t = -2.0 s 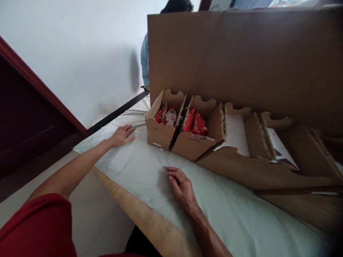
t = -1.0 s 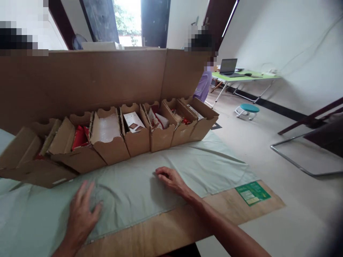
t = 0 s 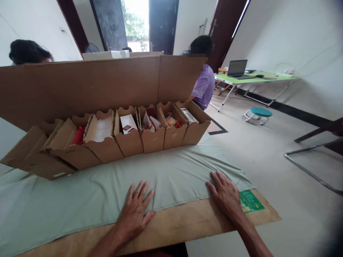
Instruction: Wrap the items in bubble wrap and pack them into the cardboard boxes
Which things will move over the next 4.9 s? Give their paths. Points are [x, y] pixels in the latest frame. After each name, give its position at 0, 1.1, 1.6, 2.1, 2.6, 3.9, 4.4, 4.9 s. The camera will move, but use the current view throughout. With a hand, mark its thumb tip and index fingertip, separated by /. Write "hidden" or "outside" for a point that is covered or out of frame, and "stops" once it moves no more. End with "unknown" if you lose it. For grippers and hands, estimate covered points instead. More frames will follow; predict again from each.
cardboard bin with white packets: [194, 124] [195, 124] [202, 137] [195, 124] [191, 126] stops
left hand: [150, 208]/[154, 191] [142, 218]/[148, 207] [142, 219]/[148, 208] [141, 216]/[147, 207] [142, 216]/[147, 207] [112, 206]/[119, 178] [108, 195]/[114, 182] [105, 190]/[108, 183]
right hand: [209, 182]/[208, 173] [202, 131]/[200, 129] [210, 143]/[209, 141] [202, 121]/[201, 124] [187, 130]/[189, 129] [146, 185]/[148, 179] [174, 174]/[173, 173] [171, 120]/[171, 122]

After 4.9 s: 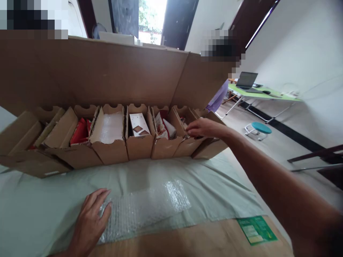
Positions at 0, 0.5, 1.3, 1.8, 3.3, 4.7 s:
bubble wrap strip: hidden hidden [137, 196] [144, 200] [155, 205] hidden
bubble wrap strip: [169, 128] [169, 128] [169, 128] [169, 128] [120, 213] [147, 205]
left hand: [107, 201]/[110, 192] [101, 201]/[105, 193] [119, 217]/[129, 207] [114, 212]/[115, 204] [122, 230]/[118, 212] [112, 219]/[124, 199]

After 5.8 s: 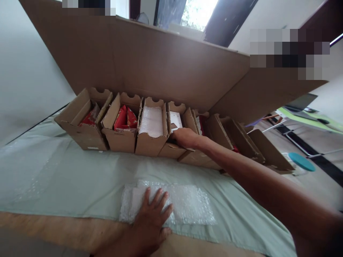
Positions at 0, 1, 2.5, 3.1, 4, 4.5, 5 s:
bubble wrap strip: hidden [176, 215] [163, 207] [163, 207] [163, 207] hidden hidden
bubble wrap strip: [152, 121] [152, 121] [152, 121] [152, 121] [166, 115] [159, 207] [176, 205]
left hand: [168, 231]/[174, 207] [171, 243]/[168, 226] [123, 185]/[121, 165] [152, 221]/[158, 197] [151, 213]/[149, 184] [144, 206]/[142, 183] [164, 222]/[163, 210]
right hand: [177, 139]/[173, 141] [194, 215]/[193, 213] [238, 243]/[237, 229] [188, 195]/[183, 187] [182, 124]/[176, 125] [191, 209]/[174, 210] [141, 119]/[140, 126]

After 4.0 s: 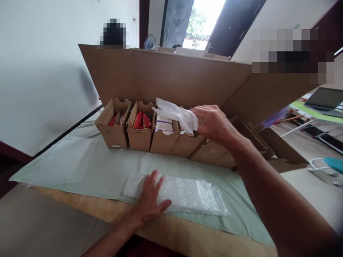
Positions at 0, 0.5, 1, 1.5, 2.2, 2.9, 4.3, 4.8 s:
bubble wrap strip: [177, 116] [175, 195] [189, 193] [189, 193] hidden hidden hidden hidden
bubble wrap strip: hidden hidden hidden [140, 118] [180, 204] [186, 196] [175, 192] [175, 192]
left hand: [168, 199]/[164, 177] [162, 189]/[159, 172] [179, 211]/[178, 201] [179, 211]/[178, 202] [176, 199]/[175, 198] [164, 190]/[164, 184] unknown
right hand: [190, 122]/[185, 123] [204, 201]/[187, 201] [158, 120]/[157, 126] [148, 114]/[154, 116] [189, 224]/[183, 199] [216, 198]/[214, 194] [177, 193]/[174, 180] [183, 192]/[181, 177]

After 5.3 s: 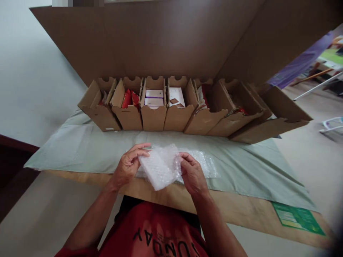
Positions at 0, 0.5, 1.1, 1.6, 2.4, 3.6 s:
bubble wrap strip: [160, 166] [165, 163] [155, 169] [179, 172] [171, 162] [170, 164]
left hand: [144, 156]/[147, 155] [157, 169]/[156, 150] [156, 162]/[159, 162] [140, 176]/[140, 177] [164, 175]/[168, 152] [165, 164]/[162, 158]
right hand: [177, 157]/[177, 156] [185, 153]/[184, 153] [213, 159]/[187, 151] [228, 160]/[227, 160] [179, 164]/[189, 147] [178, 171]/[176, 160]

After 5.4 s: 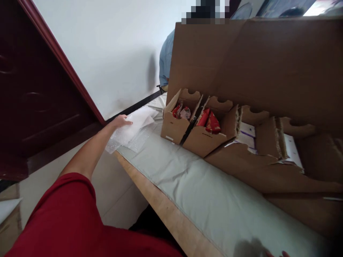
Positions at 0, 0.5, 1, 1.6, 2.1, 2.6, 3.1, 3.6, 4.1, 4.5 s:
wide clear bubble wrap sheet: [138, 141] [138, 141] [143, 138] outside outside outside [227, 242] [226, 226] [218, 217] [226, 227]
left hand: [132, 123]/[129, 120] [127, 125]/[125, 125] [139, 147]/[141, 144] outside/[233, 247] [229, 254]/[216, 245] outside/[221, 256] [206, 244]/[198, 236] [195, 196]/[195, 192] [192, 173]/[192, 162] [185, 203]/[183, 188]

